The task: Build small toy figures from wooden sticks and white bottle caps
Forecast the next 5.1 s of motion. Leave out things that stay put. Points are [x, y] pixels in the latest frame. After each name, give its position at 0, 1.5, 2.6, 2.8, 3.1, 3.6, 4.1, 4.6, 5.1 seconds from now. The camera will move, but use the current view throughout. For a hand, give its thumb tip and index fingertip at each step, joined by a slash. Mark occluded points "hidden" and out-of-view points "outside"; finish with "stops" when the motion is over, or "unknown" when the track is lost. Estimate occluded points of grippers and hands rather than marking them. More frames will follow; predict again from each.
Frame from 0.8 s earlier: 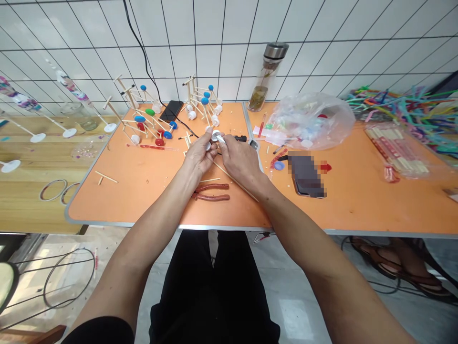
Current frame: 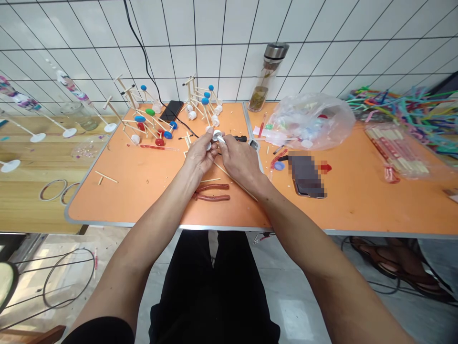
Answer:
left hand: [218, 122]/[216, 132] [223, 127]/[220, 126] [225, 124]/[223, 128] [225, 124]/[224, 128] [226, 127]/[219, 137] [226, 123]/[219, 136] [222, 126]/[223, 127] [223, 124]/[218, 131] [224, 128]/[221, 127]

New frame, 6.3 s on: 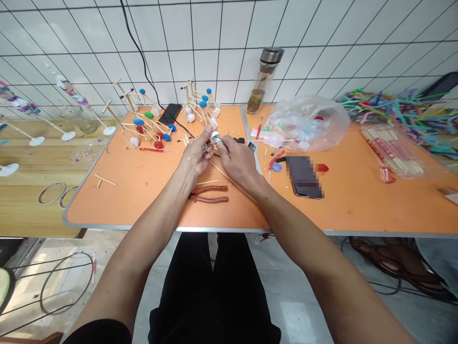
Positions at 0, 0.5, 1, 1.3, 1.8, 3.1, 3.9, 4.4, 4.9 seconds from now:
left hand: [218, 120]/[215, 132] [221, 130]/[218, 131] [222, 132]/[216, 135] [223, 132]/[217, 130] [218, 123]/[212, 135] [221, 128]/[220, 131] [222, 130]/[219, 132] [222, 131]/[218, 135] [222, 125]/[218, 131]

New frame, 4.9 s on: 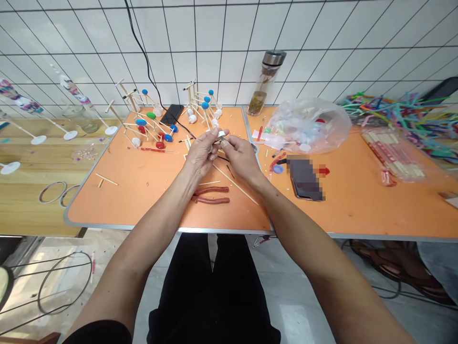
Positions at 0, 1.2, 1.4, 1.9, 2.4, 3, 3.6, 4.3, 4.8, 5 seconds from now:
white bottle cap: [221, 134] [223, 133] [220, 135] [219, 139] [209, 138] [223, 146] [214, 137] [217, 138] stops
purple-handled scissors: [224, 139] [224, 141] [224, 140] [222, 142] [231, 141] [235, 139] [224, 140] stops
left hand: [224, 127]/[220, 132] [222, 133]/[221, 130] [222, 126]/[220, 132] [223, 128]/[218, 136] [208, 117]/[210, 135] [227, 131]/[220, 143] [217, 128]/[211, 136] [218, 131]/[216, 135] stops
right hand: [219, 140]/[222, 151] [221, 138]/[223, 148] [219, 141]/[222, 152] [219, 145]/[219, 155] [219, 147]/[224, 146] [225, 144]/[232, 148] [222, 145]/[222, 144] [225, 147]/[225, 147] stops

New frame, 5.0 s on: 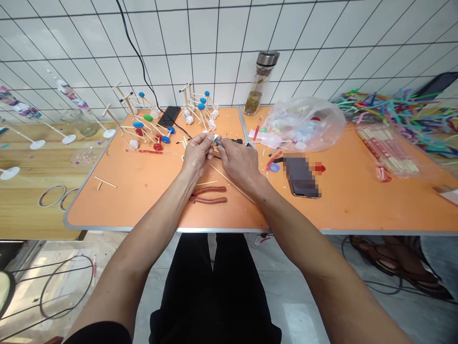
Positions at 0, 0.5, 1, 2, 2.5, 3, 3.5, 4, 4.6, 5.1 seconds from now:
right hand: [221, 147]/[219, 148] [218, 146]/[215, 152] [215, 141]/[215, 149] [217, 144]/[217, 153] [214, 141]/[216, 152] [217, 149]/[217, 153] [215, 146]/[216, 153] [216, 142]/[219, 151] [216, 146]/[216, 153] [213, 139]/[220, 152]

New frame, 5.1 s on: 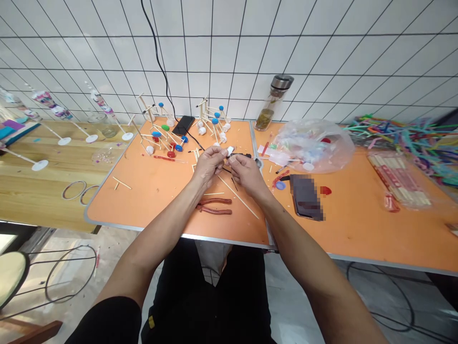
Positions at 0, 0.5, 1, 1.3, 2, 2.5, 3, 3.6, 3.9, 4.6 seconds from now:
left hand: [233, 148]/[222, 154] [232, 148]/[225, 154] [232, 150]/[225, 156] [232, 150]/[230, 155] [222, 141]/[224, 146] [229, 145]/[228, 152] [231, 145]/[227, 153] [233, 151]/[231, 154] [233, 149]/[227, 154] [231, 147]/[228, 150]

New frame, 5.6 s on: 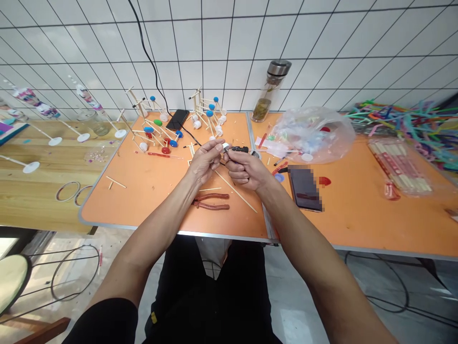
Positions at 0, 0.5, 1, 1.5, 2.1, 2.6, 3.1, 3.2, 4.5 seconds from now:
white bottle cap: [225, 146] [222, 146] [223, 145] [225, 146] [222, 146] [213, 143] [218, 147] [219, 148] [219, 143]
purple-handled scissors: [228, 152] [226, 152] [226, 152] [227, 154] [224, 152] [228, 153] [219, 166] [219, 166] [232, 149]
left hand: [227, 144]/[223, 143] [225, 140]/[220, 145] [226, 143]/[225, 144] [226, 142]/[224, 142] [223, 140]/[221, 141] [213, 133]/[217, 130] [220, 139]/[222, 135] [221, 141]/[224, 136] [216, 142]/[218, 142]
right hand: [223, 151]/[224, 161] [220, 152]/[225, 162] [223, 150]/[225, 160] [224, 151]/[224, 162] [219, 151]/[222, 163] [215, 158]/[224, 161] [215, 165]/[213, 162] [216, 165]/[214, 164] [222, 152]/[225, 146]

